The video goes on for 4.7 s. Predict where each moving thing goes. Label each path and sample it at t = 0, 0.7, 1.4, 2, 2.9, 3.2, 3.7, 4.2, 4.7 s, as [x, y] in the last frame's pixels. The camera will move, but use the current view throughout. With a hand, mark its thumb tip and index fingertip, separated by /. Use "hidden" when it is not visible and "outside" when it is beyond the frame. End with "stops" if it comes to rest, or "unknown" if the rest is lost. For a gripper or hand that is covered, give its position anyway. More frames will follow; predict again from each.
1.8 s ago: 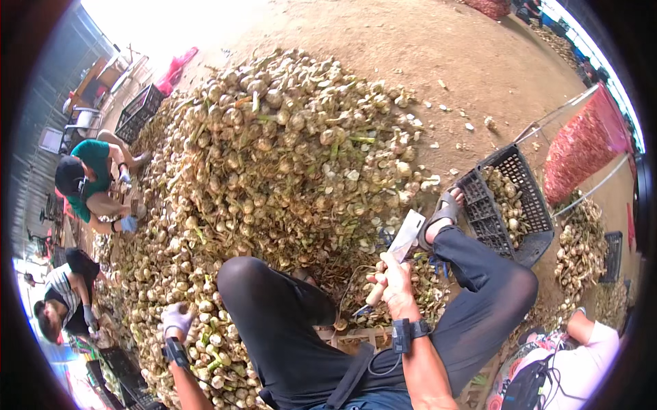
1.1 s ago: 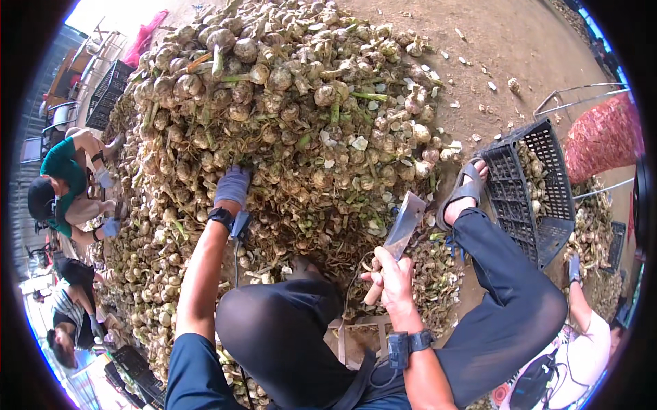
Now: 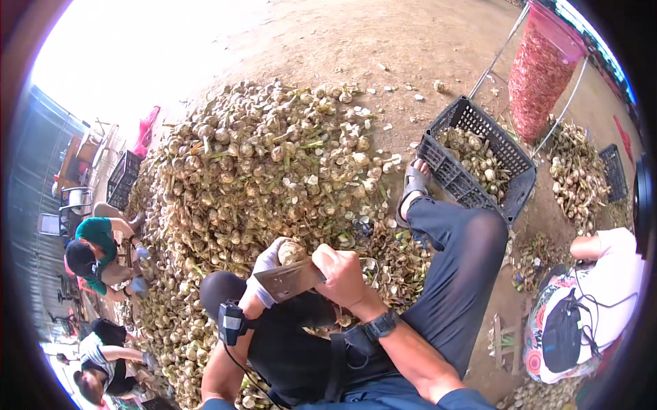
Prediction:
cleaver with wooden handle: [299, 278] [326, 245] [350, 244] [312, 260] [352, 215] [320, 240] [336, 245] [345, 246] [334, 240]
left hand: [303, 265]/[295, 243] [307, 268]/[297, 245] [315, 266]/[304, 243] [311, 259]/[300, 241] [302, 251]/[292, 226] [295, 245]/[293, 229] [164, 312]/[151, 305] [237, 255]/[232, 238] [239, 245]/[228, 239]
right hand: [311, 272]/[317, 264] [326, 246]/[334, 246] [343, 242]/[347, 244] [322, 255]/[329, 252] [330, 232]/[328, 236] [320, 248]/[327, 253] [327, 256]/[330, 270] [335, 259]/[338, 269] [327, 254]/[328, 263]

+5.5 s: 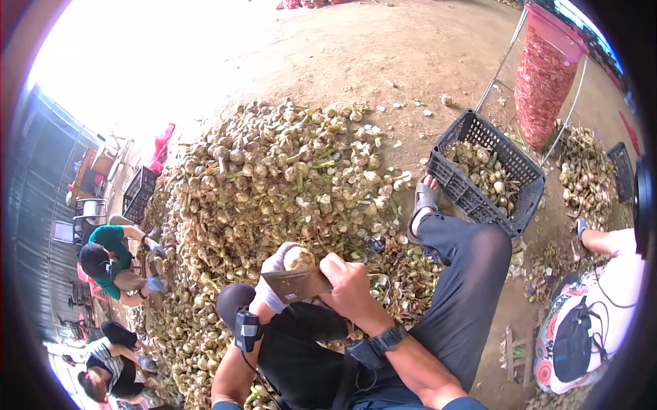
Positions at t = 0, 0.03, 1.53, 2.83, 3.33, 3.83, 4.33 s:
cleaver with wooden handle: [306, 283] [307, 283] [335, 269] [362, 255] [351, 250] [340, 231] [304, 276]
garlic bulb with stalk: hidden hidden hidden [265, 259] [226, 224] [271, 229] [303, 253]
left hand: [313, 282]/[299, 246] [315, 280]/[301, 247] [308, 259]/[304, 255] [271, 262]/[259, 262] [231, 234]/[217, 214] [274, 246]/[268, 215] [316, 277]/[302, 238]
right hand: [316, 285]/[324, 272] [318, 284]/[325, 271] [338, 277]/[343, 279] [352, 267]/[352, 278] [340, 262]/[342, 272] [336, 247]/[347, 250] [317, 275]/[326, 269]

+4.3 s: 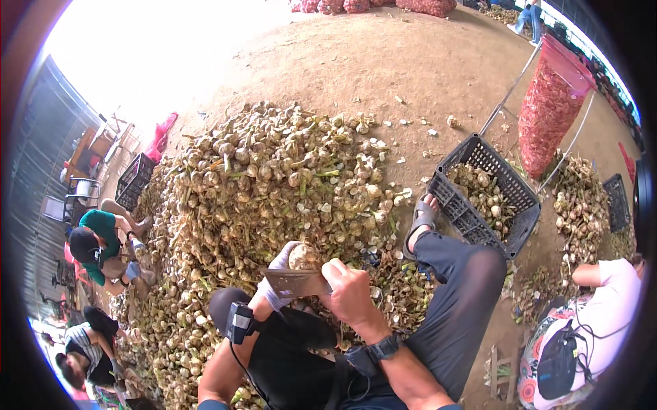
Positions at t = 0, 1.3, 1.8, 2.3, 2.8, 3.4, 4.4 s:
cleaver with wooden handle: [305, 283] [361, 249] [335, 265] [346, 266] [371, 262] [357, 266] [358, 264]
garlic bulb with stalk: [304, 259] [301, 248] [300, 262] [207, 261] hidden hidden hidden
left hand: [315, 285]/[303, 244] [314, 259]/[302, 227] [303, 257]/[302, 252] [215, 259]/[214, 256] [215, 327]/[212, 319] [279, 274]/[261, 257] [315, 288]/[313, 280]
right hand: [317, 283]/[328, 277] [342, 254]/[338, 258] [330, 262]/[336, 264] [338, 276]/[343, 292] [351, 272]/[351, 280] [346, 277]/[343, 285] [348, 274]/[345, 282]

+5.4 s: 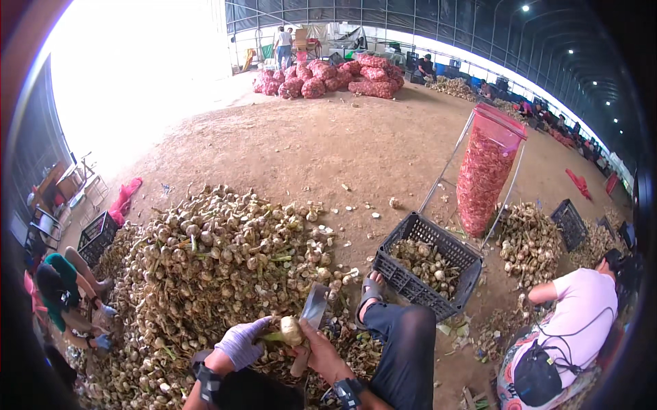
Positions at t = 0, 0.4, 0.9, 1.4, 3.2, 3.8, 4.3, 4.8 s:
cleaver with wooden handle: [311, 320] [303, 318] [271, 349] [281, 352] [321, 329] [322, 335] [325, 338] [283, 327]
garlic bulb with stalk: [291, 331] [278, 337] [265, 334] [270, 339] [108, 370] hidden hidden hidden
garlic bulb with stalk: hidden hidden hidden hidden hidden hidden [292, 344] [260, 312]
left hand: [267, 347]/[272, 320] [286, 348]/[272, 321] [277, 352]/[262, 320] [284, 354]/[269, 327] [101, 371]/[108, 354] [262, 359]/[258, 346] [293, 353]/[287, 337] [264, 326]/[261, 305]
right hand: [304, 321]/[295, 327] [289, 330]/[287, 331] [282, 349]/[291, 343] [288, 348]/[294, 343] [312, 341]/[313, 351] [314, 345]/[314, 354] [314, 348]/[314, 355] [290, 333]/[298, 336]

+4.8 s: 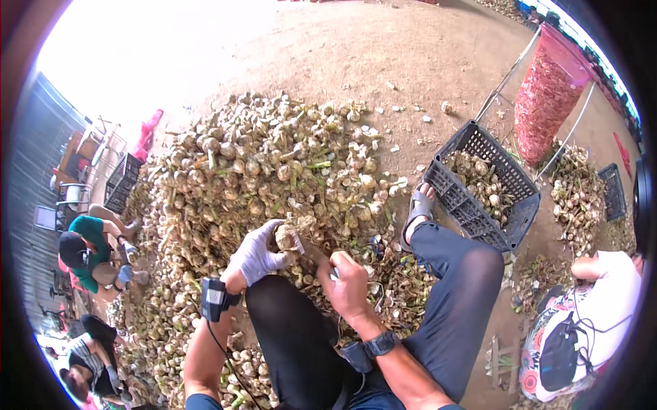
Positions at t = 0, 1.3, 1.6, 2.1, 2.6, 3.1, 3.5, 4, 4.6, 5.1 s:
cleaver with wooden handle: [316, 256] [343, 249] [321, 277] [343, 258] [375, 240] [345, 260] [335, 261] [326, 262] [331, 262] [298, 210]
garlic bulb with stalk: [288, 237] [304, 261] [303, 260] [310, 261] [308, 264] [294, 274] [163, 340] hidden hidden hidden
left hand: [293, 255]/[289, 228] [317, 271]/[310, 242] [320, 282]/[311, 248] [316, 271]/[316, 242] [316, 271]/[315, 259] [290, 262]/[299, 252] [146, 336]/[149, 335] [239, 389]/[236, 387] [201, 331]/[200, 326] [267, 278]/[244, 246]
right hand: [325, 263]/[334, 268] [332, 259]/[329, 265] [330, 272]/[340, 273] [332, 269]/[327, 275] [351, 253]/[351, 257] [340, 274]/[344, 277] [348, 260]/[355, 261] [344, 259]/[345, 258] [346, 264]/[348, 262] [291, 230]/[286, 229]

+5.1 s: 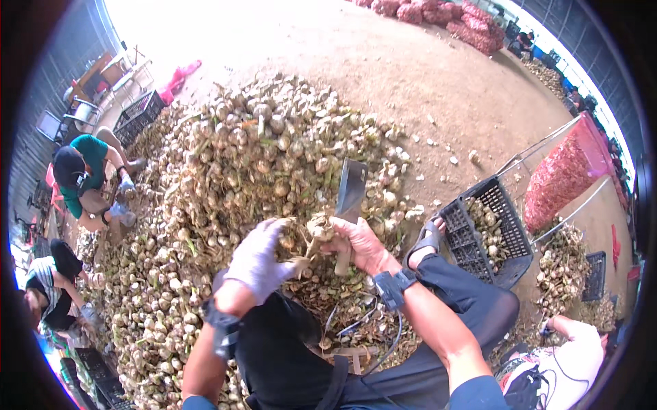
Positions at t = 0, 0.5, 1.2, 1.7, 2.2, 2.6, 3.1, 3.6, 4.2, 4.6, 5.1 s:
cleaver with wooden handle: [348, 204] [371, 247] [340, 272] [348, 267] [374, 242] [376, 240] [357, 238] [359, 265] [347, 268] [356, 269] [344, 230]
garlic bulb with stalk: [319, 228] [335, 242] [338, 250] [346, 249] [345, 249] [314, 234] [316, 249] [164, 247] hidden hidden hidden
garlic bulb with stalk: hidden hidden hidden hidden hidden hidden hidden hidden hidden [271, 256] [269, 205]
left hand: [304, 259]/[291, 221] [344, 265]/[328, 220] [339, 271]/[336, 236] [344, 257]/[348, 237] [356, 264]/[349, 230] [336, 249]/[336, 215] [326, 247]/[324, 237] [142, 255]/[154, 233] [257, 264]/[251, 258] [279, 257]/[269, 250] [283, 221]/[281, 200]
right hand: [337, 219]/[328, 218] [370, 260]/[378, 261] [355, 271]/[360, 268] [364, 264]/[369, 261] [362, 256]/[361, 262] [357, 249]/[353, 252] [356, 258]/[355, 261] [346, 274]/[347, 288] [347, 276]/[346, 291] [345, 276]/[344, 287] [344, 255]/[350, 261]

